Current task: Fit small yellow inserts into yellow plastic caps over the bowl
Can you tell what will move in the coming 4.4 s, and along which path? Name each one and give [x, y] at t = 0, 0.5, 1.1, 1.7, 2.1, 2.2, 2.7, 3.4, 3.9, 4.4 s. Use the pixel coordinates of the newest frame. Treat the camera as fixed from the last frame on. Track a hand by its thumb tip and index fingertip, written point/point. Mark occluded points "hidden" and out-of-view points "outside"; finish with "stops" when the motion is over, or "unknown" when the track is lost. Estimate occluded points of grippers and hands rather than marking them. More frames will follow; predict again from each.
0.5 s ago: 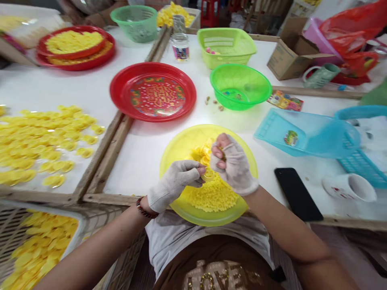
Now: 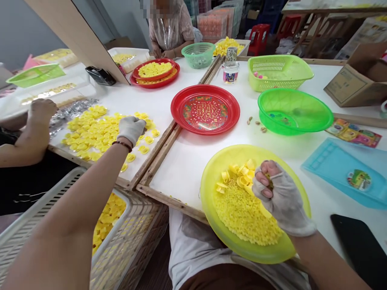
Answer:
yellow plastic cap: hidden hidden [238, 168] [262, 199] [261, 200] [260, 200] [259, 199] [252, 196] [139, 154] [133, 159]
handful of small yellow inserts: [269, 180] [269, 177] [280, 181] [271, 187] [269, 186] [269, 186] [267, 186] [274, 180] [272, 183] [273, 183]
left hand: [147, 124]/[146, 125] [151, 128]/[143, 128] [227, 175]/[229, 180] [259, 196]/[251, 195] [259, 195]/[250, 196] [257, 194]/[250, 195] [252, 195]/[249, 196] [250, 193]/[250, 193] [138, 158]/[137, 155] [137, 166]/[134, 166]
right hand: [267, 162]/[267, 174] [265, 159]/[266, 170] [283, 159]/[278, 172] [274, 166]/[269, 178] [275, 166]/[269, 177] [275, 165]/[269, 177] [271, 166]/[266, 175] [276, 157]/[272, 172] [270, 164]/[270, 176] [271, 162]/[270, 175]

